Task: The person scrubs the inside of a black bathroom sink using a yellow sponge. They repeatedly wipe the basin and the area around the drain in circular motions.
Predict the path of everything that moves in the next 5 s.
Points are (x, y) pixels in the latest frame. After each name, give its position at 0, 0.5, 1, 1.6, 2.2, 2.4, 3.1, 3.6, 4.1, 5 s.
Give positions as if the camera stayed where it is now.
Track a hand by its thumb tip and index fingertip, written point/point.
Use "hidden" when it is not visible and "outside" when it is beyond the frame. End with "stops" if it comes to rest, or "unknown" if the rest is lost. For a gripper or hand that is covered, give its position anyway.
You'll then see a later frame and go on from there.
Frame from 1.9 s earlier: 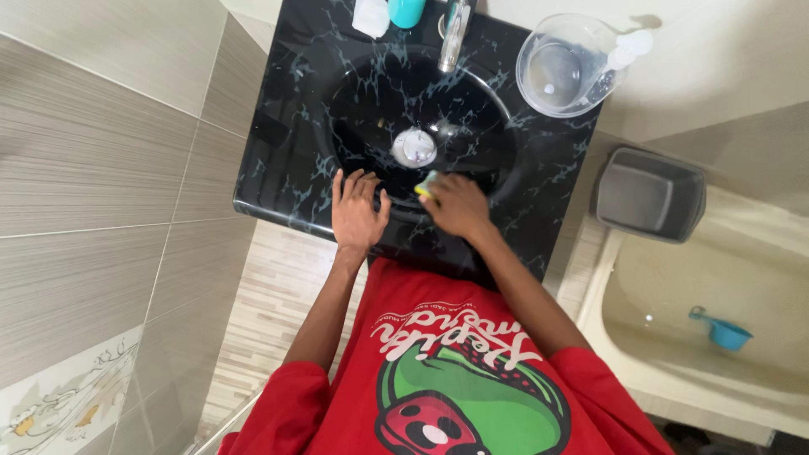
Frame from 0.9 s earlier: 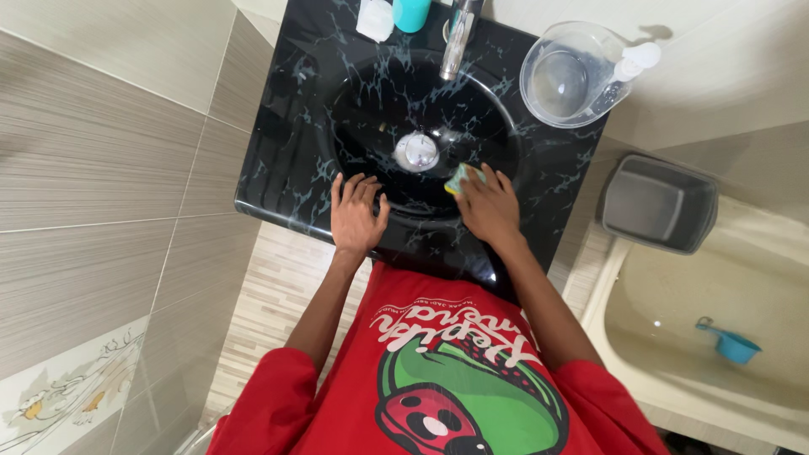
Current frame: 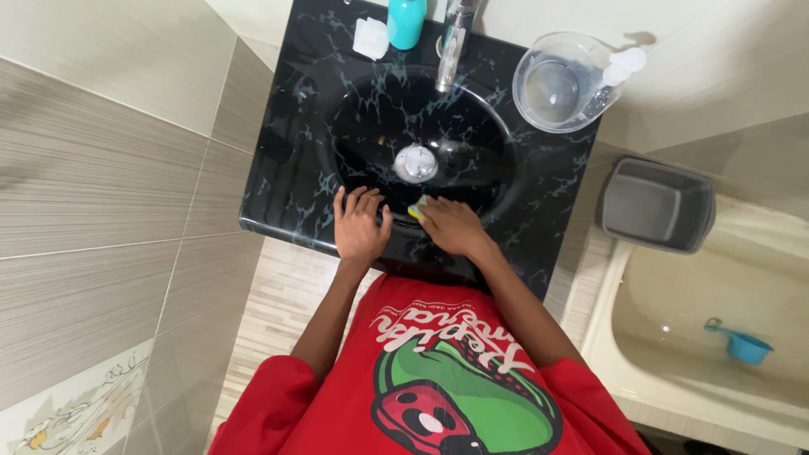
yellow and green sponge: (420, 209) (436, 192) (462, 180) (461, 190) (449, 228) (464, 212) (436, 211) (381, 202) (461, 216) (392, 195)
left hand: (386, 207)/(380, 198) (386, 206)/(380, 198) (385, 206)/(380, 198) (384, 209)/(378, 200) (448, 223)/(443, 205) (475, 218)/(456, 196) (444, 216)/(431, 207) (383, 203)/(374, 190) (468, 223)/(461, 206) (390, 202)/(388, 184)
right hand: (423, 219)/(420, 205) (434, 202)/(436, 185) (460, 196)/(461, 176) (455, 208)/(458, 190) (450, 239)/(450, 213) (480, 221)/(482, 201) (488, 214)/(487, 198) (487, 213)/(487, 198) (490, 211)/(488, 197) (489, 204)/(487, 192)

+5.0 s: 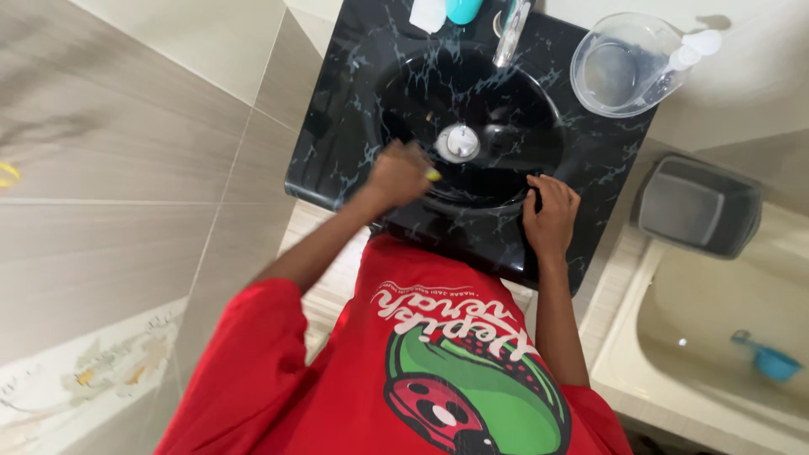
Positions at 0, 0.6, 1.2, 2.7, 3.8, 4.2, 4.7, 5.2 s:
yellow and green sponge: (429, 173) (461, 200) (454, 195) (483, 196) (421, 172) (497, 196) (484, 199) (439, 185)
left hand: (425, 180)/(425, 162) (458, 205)/(465, 188) (456, 201)/(450, 193) (492, 205)/(487, 188) (439, 182)/(427, 167) (502, 208)/(505, 189) (493, 211)/(486, 194) (444, 192)/(442, 179)
right hand: (530, 190)/(530, 178) (535, 189)/(533, 178) (511, 199)/(511, 192) (502, 220)/(502, 200) (503, 225)/(501, 207) (509, 223)/(513, 201) stops

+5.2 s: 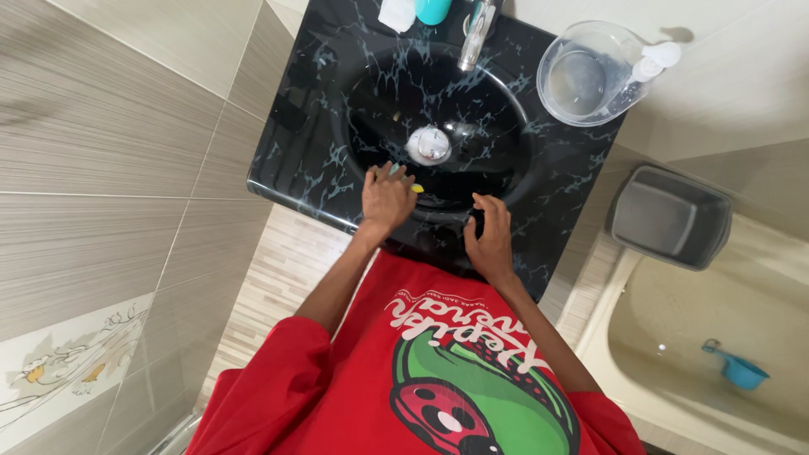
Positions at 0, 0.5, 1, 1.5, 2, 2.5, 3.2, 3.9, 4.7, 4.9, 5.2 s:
yellow and green sponge: (407, 181) (454, 199) (470, 197) (445, 195) (453, 192) (476, 171) (486, 145) (498, 155) (470, 176) (463, 188) (486, 140)
left hand: (412, 188)/(411, 174) (451, 205)/(456, 189) (476, 214)/(475, 193) (432, 205)/(434, 195) (437, 205)/(431, 198) (438, 205)/(431, 197) (438, 202)/(430, 194) (437, 201)/(430, 194) (438, 197)/(431, 190) stops
right hand: (471, 220)/(475, 194) (472, 220)/(475, 195) (467, 221)/(477, 193) (438, 220)/(436, 205) (460, 202)/(460, 191) (481, 182)/(474, 170) (488, 160)/(487, 143) (498, 169)/(497, 156) (475, 185)/(477, 179) (464, 203)/(466, 189) (491, 154)/(488, 146)

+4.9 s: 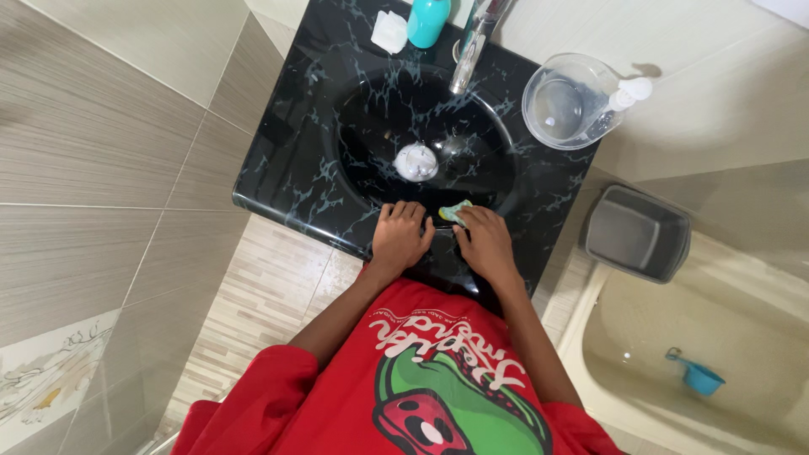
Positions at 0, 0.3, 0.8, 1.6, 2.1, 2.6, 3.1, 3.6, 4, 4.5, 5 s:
yellow and green sponge: (455, 212) (477, 166) (459, 140) (481, 191) (421, 207) (374, 205) (363, 192) (357, 196) (414, 201) (414, 210) (390, 210)
left hand: (430, 219)/(420, 213) (427, 218)/(419, 213) (434, 220)/(423, 216) (435, 220)/(424, 213) (380, 210)/(375, 193) (350, 191)/(350, 183) (347, 191)/(349, 187) (349, 192)/(354, 182) (354, 191)/(357, 184) (353, 187)/(352, 184) (347, 187)/(348, 183)
right hand: (456, 227)/(458, 213) (482, 179)/(480, 171) (464, 150)/(466, 142) (484, 201)/(487, 191) (431, 212)/(434, 210) (371, 222)/(385, 201) (363, 210)/(368, 200) (359, 204)/(362, 194) (401, 207)/(415, 191) (414, 213)/(421, 196) (389, 217)/(400, 198)

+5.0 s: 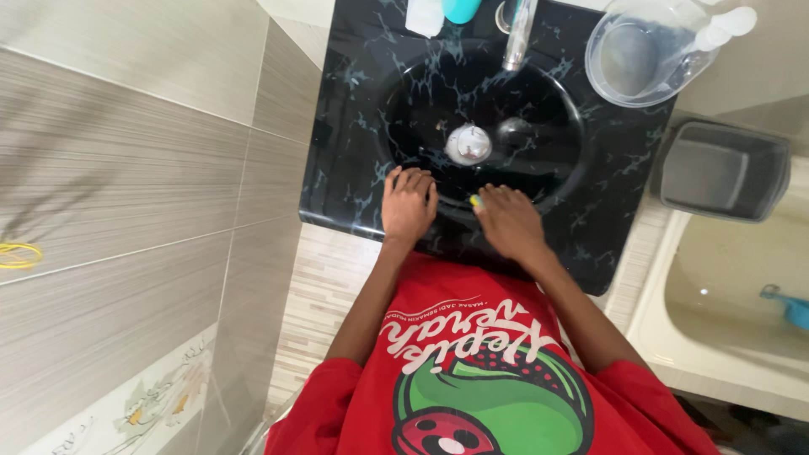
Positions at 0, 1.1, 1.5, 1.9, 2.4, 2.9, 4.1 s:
yellow and green sponge: (477, 201) (470, 210) (489, 202) (506, 196) (497, 184) (436, 201) (473, 185)
right hand: (478, 209)/(484, 187) (472, 221)/(475, 197) (511, 178)/(518, 159) (510, 203)/(513, 180) (493, 191)/(506, 166) (431, 218)/(437, 185) (471, 192)/(478, 174)

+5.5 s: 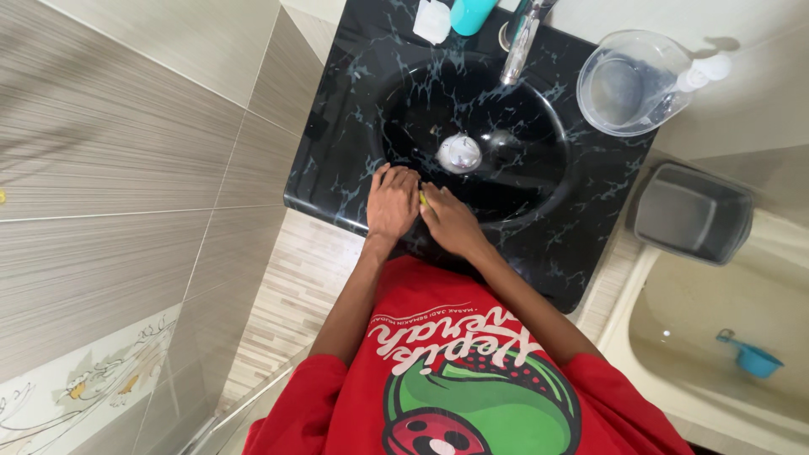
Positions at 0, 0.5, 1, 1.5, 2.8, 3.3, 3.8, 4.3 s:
yellow and green sponge: (423, 198) (436, 195) (458, 196) hidden (451, 187) (468, 198) (439, 198) (439, 188)
left hand: (416, 185)/(416, 176) (416, 186)/(416, 177) (417, 186)/(417, 179) (416, 185)/(416, 180) (431, 202)/(420, 182) (425, 203)/(416, 173) (429, 206)/(416, 173) (424, 200)/(419, 177)
right hand: (426, 206)/(427, 185) (432, 200)/(441, 184) (456, 194)/(465, 182) (481, 206)/(488, 190) (457, 190)/(455, 186) (474, 199)/(474, 196) (440, 210)/(441, 200) (450, 199)/(442, 183)

